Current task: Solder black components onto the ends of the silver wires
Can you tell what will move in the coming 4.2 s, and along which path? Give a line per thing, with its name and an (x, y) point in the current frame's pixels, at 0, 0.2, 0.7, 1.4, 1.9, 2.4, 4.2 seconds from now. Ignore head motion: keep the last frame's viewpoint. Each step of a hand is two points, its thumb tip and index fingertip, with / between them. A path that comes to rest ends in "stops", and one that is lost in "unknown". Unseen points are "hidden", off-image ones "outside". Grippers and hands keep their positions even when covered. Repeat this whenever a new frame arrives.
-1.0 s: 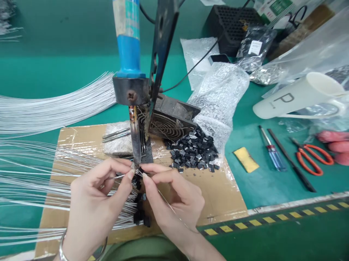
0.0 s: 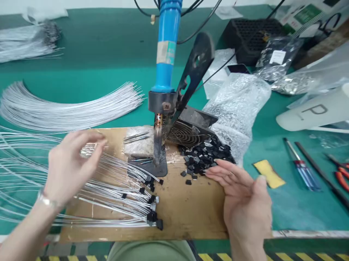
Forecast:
pair of silver wires: hidden hidden hidden hidden (81, 107) (105, 125) (128, 200)
left hand: (107, 143)/(105, 141) (108, 122)/(105, 118) (105, 118)/(101, 111) (106, 114)/(103, 110) (95, 107)/(92, 101) (115, 121)/(113, 122) (141, 207)/(139, 203)
right hand: (264, 174)/(219, 165) (255, 173)/(216, 168) (242, 171)/(215, 172) (233, 171)/(211, 175) (229, 169)/(211, 174) (225, 170)/(210, 175) (153, 203)/(159, 220)

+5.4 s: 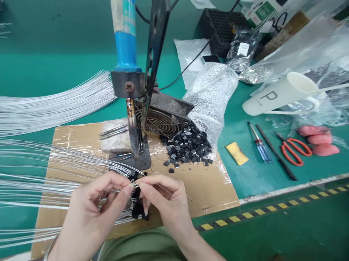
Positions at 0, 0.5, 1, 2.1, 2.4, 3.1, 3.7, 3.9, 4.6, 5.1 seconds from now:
thin solder wire: (171, 193) (171, 191) (174, 190) (172, 195) (174, 195) (172, 195) (176, 191) (176, 191) (176, 191) (198, 201)
left hand: (133, 187)/(133, 195) (134, 187)/(131, 196) (134, 190)/(130, 202) (131, 185)/(131, 196) (131, 185)/(130, 197) (128, 186)/(127, 192) (129, 188)/(129, 195) (129, 188)/(127, 195) (128, 186)/(126, 190) (129, 180)/(128, 179)
right hand: (139, 187)/(135, 188) (140, 186)/(137, 190) (141, 188)/(140, 192) (142, 185)/(137, 189) (150, 180)/(136, 185) (139, 184)/(136, 186) (140, 184)/(140, 192) (140, 183)/(139, 191) (142, 180)/(137, 185) (170, 173)/(171, 169)

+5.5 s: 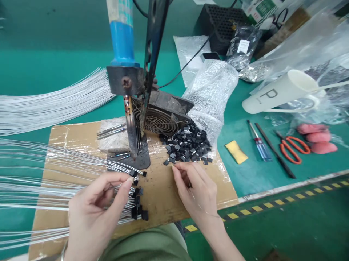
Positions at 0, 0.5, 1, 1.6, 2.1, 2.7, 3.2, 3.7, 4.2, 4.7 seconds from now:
thin solder wire: (197, 202) (181, 193) (173, 191) (172, 192) (162, 185) (170, 196) (173, 191) stops
pair of silver wires: (113, 187) (113, 186) (114, 189) (113, 189) (113, 182) (110, 172) stops
small black component: (175, 167) (148, 176) (140, 177) (139, 176) (137, 173) (133, 162) stops
small flat metal piece: (133, 179) (133, 179) (133, 179) (134, 178) (133, 172) (130, 164) stops
left hand: (126, 183)/(124, 183) (127, 182)/(125, 184) (134, 185)/(132, 188) (134, 181)/(133, 187) (136, 175)/(134, 180) (135, 165)/(132, 169) (132, 163)/(130, 167) (129, 167)/(130, 168) stops
right hand: (176, 167)/(173, 170) (148, 173)/(146, 176) (140, 178)/(137, 178) (141, 177)/(137, 179) (164, 179)/(164, 194) (148, 178)/(152, 187) (148, 175)/(153, 184) (147, 175)/(153, 186) (148, 174)/(153, 184) (147, 174)/(154, 183)

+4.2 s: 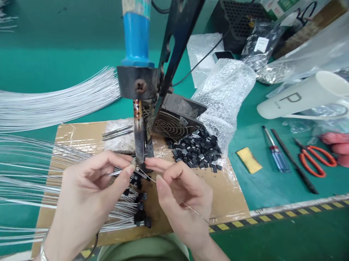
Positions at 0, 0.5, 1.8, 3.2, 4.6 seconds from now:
right hand: (153, 180)/(159, 192) (153, 180)/(160, 191) (151, 177)/(157, 190) (149, 181)/(153, 190) (150, 177)/(151, 188)

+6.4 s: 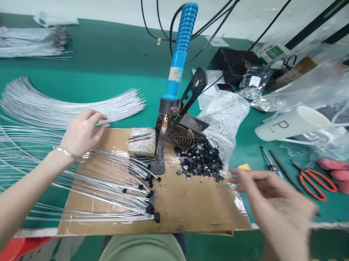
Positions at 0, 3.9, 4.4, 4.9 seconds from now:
thin solder wire: hidden (195, 204) (190, 196) (183, 202)
right hand: (235, 185)/(242, 189) (166, 186)/(165, 195) (159, 187)/(165, 197) (157, 190)/(161, 201)

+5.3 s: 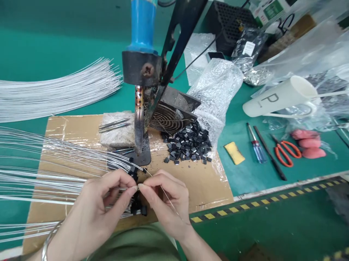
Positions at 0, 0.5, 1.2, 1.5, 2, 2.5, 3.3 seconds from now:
thin solder wire: (167, 196) (168, 194) (177, 180) (174, 192) (165, 192) (166, 191) (167, 189)
left hand: (136, 185)/(133, 197) (133, 181)/(131, 194) (133, 181)/(127, 193) (130, 183)/(126, 193) (129, 176)/(126, 190) (129, 180)/(128, 193) (127, 181)/(127, 191)
right hand: (139, 187)/(139, 197) (141, 185)/(140, 191) (184, 172)/(155, 176) (159, 173)/(142, 182) (138, 179)/(129, 183) (135, 182)/(131, 183) (137, 181)/(134, 188)

